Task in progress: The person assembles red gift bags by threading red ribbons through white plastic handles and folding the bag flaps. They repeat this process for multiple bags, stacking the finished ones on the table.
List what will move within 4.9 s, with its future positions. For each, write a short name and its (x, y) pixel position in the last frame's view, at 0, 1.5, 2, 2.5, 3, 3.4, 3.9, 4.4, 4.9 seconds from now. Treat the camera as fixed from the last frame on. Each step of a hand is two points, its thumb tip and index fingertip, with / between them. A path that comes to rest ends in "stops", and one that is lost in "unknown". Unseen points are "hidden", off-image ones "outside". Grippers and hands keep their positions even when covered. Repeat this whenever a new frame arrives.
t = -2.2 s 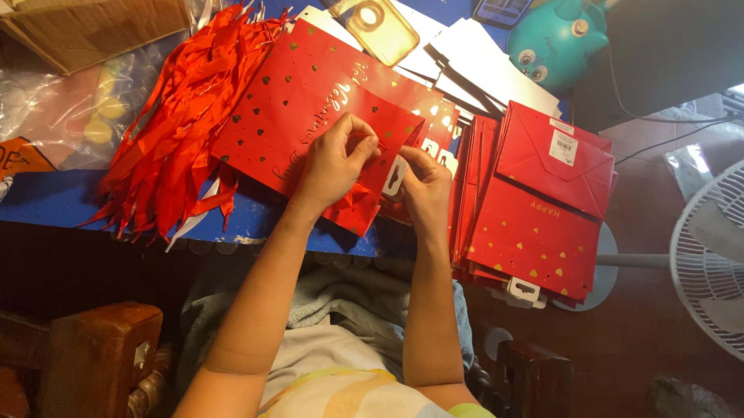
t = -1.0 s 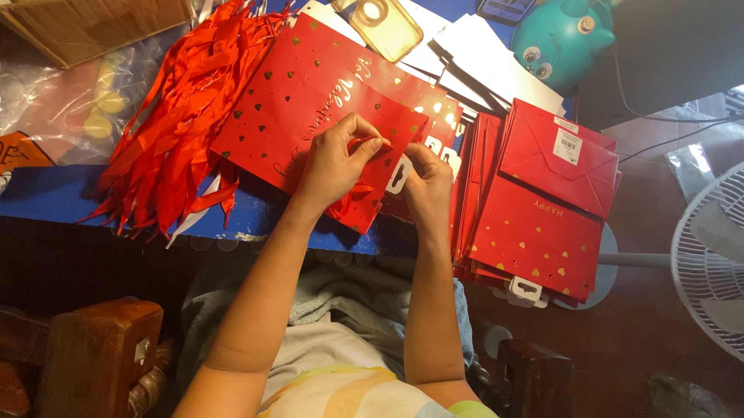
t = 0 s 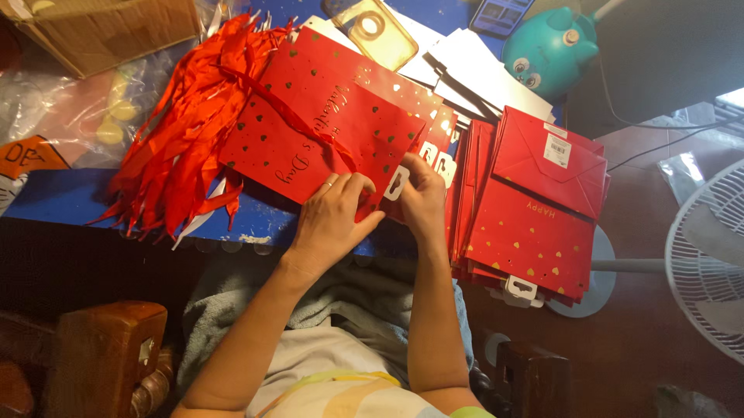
red Valentine's gift bag: (320, 130) (320, 128) (324, 127) (327, 121) (328, 118) (329, 116) (327, 110) stops
red ribbon handle: (296, 122) (308, 97) (303, 106) (307, 106) (307, 119) (308, 118) (311, 121) (309, 124) (313, 129)
left hand: (380, 213)/(368, 186) (377, 170)/(376, 160) (372, 179)/(375, 165) (372, 171)/(376, 156) (375, 166)/(379, 155) (375, 164)/(378, 151) (375, 160)/(379, 147) stops
right hand: (392, 170)/(390, 157) (372, 185)/(377, 180) (381, 190)/(386, 167) (380, 186)/(381, 165) (398, 176)/(398, 159) (386, 179)/(386, 163) (390, 177)/(393, 156) (389, 170)/(389, 156) (385, 175)/(387, 155)

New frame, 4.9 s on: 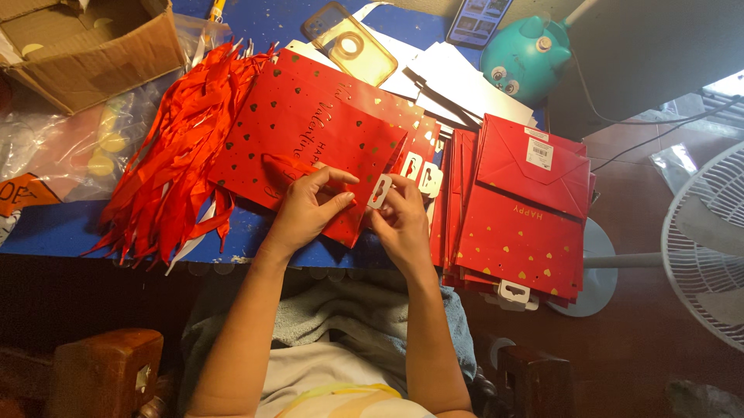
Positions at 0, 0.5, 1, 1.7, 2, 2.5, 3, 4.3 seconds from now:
red ribbon handle: (296, 170) (301, 170) (325, 192) (334, 184) (341, 208) (341, 208) (341, 204) (350, 204)
left hand: (357, 193)/(360, 180) (356, 193)/(360, 181) (355, 196)/(358, 184) (353, 192)/(327, 133) (351, 187)/(354, 166) (343, 189)/(342, 155) (349, 193)/(353, 175) (346, 206)/(345, 200)
right hand: (371, 208)/(371, 188) (376, 199)/(381, 188) (362, 214)/(365, 193) (375, 205)/(377, 191) (358, 221)/(363, 196) (377, 205)/(378, 193) (360, 216)/(362, 193) (373, 201)/(377, 186)

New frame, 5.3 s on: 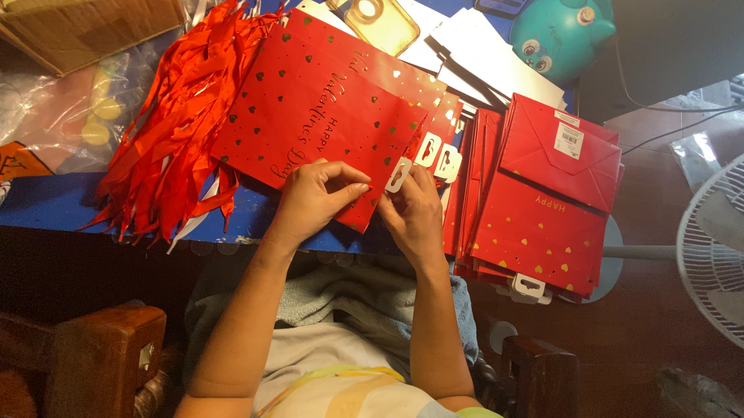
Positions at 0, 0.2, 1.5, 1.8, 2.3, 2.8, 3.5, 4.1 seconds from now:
red Valentine's gift bag: (316, 125) (317, 124) (347, 118) (347, 118) (341, 131) (429, 101) (343, 145) (346, 139)
left hand: (365, 188)/(362, 179) (367, 190)/(364, 183) (115, 151)/(103, 124) (175, 168)/(95, 154) (322, 197)/(325, 180) (327, 223)/(338, 216) (402, 208)/(396, 192) (398, 199)/(389, 198)
right hand: (378, 191)/(384, 170) (382, 190)/(388, 173) (280, 23)/(276, 23) (289, 42)/outside (356, 229)/(371, 164) (508, 154)/(499, 142) (432, 196)/(435, 171) (412, 205)/(425, 181)

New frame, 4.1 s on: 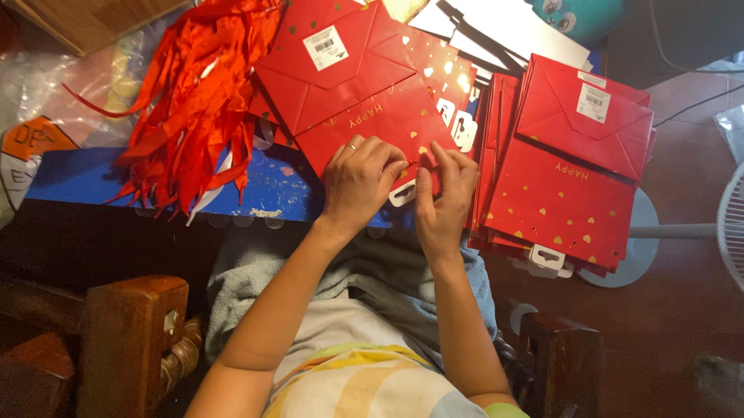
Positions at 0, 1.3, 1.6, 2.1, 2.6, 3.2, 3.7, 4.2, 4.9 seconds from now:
red ribbon handle: (409, 170) (411, 165) (414, 171) (415, 173) (418, 176) (404, 168) (414, 187) (412, 189) (407, 192)
left hand: (405, 164)/(396, 163) (410, 169)/(401, 168) (408, 188)/(404, 185) (414, 165)/(413, 140) (415, 158)/(415, 150) (400, 152)/(408, 149) (420, 155)/(409, 148) (412, 159)/(404, 159) (410, 172)/(406, 173)
right hand: (421, 171)/(434, 145) (419, 157)/(420, 154) stops

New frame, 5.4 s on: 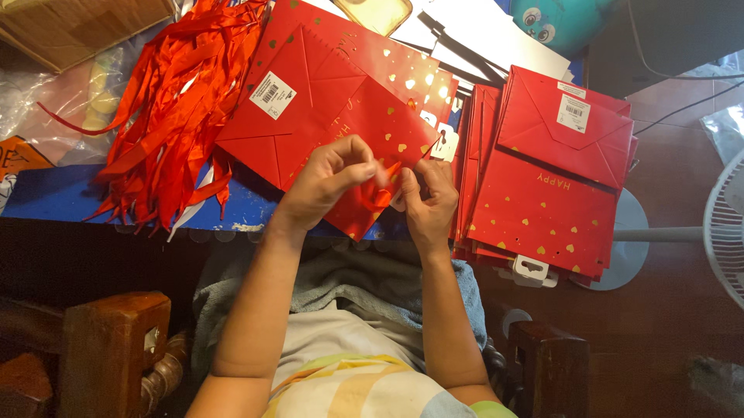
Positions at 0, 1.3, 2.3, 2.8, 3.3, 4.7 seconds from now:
red Valentine's gift bag: (324, 125) (311, 131) (302, 137) (304, 136) (311, 138) (298, 137)
red ribbon handle: (378, 193) (367, 187) (352, 160) (349, 161) (305, 179) (269, 176)
left hand: (374, 169)/(371, 171) (379, 169)/(372, 167) (335, 136)/(342, 140) (325, 135)/(335, 138) (275, 177)/(264, 172) (347, 195)/(345, 187)
right hand: (404, 172)/(405, 159) (389, 174)/(393, 164) (381, 170)/(383, 162) (383, 170)/(384, 167) (384, 184)/(390, 162) (368, 202)/(372, 191)

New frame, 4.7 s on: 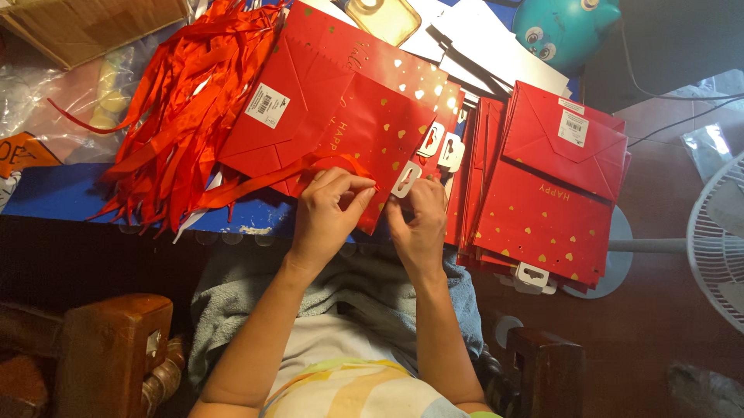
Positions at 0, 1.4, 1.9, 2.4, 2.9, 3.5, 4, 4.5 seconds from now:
red ribbon handle: (296, 170) (296, 179) (301, 183) (304, 182) (312, 180) (323, 182) (332, 183) (359, 187)
left hand: (372, 190)/(370, 182) (377, 207)/(366, 187) (377, 211)/(373, 186) (376, 215)/(372, 190) (377, 214)/(372, 196) (378, 214)/(370, 197) stops
right hand: (389, 198)/(394, 187) (381, 205)/(390, 189) (401, 210)/(401, 203) (385, 204)/(393, 193) (387, 207)/(399, 197) (391, 208)/(400, 201) (400, 213)/(402, 209) (386, 208)/(393, 202)

